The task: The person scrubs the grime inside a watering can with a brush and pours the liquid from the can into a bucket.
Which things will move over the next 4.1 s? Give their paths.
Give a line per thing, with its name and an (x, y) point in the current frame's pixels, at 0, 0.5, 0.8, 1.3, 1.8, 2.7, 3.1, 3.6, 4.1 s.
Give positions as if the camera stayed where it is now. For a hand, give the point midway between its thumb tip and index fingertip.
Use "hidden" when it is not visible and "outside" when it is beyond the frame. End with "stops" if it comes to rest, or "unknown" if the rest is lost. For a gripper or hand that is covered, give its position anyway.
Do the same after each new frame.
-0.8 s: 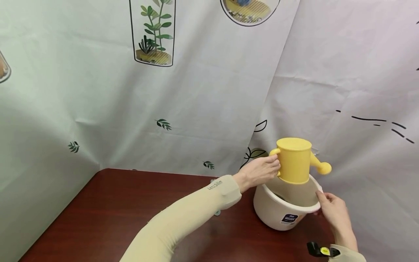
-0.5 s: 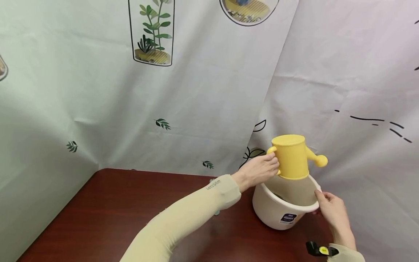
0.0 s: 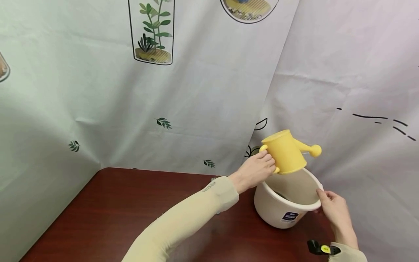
yellow watering can: (285, 152) (279, 150) (272, 148) (263, 151) (248, 154) (191, 168) (167, 177) (151, 187) (144, 190)
left hand: (269, 169) (270, 173) (266, 172) (264, 178) (249, 176) (191, 181) (165, 189) (147, 197) (139, 201)

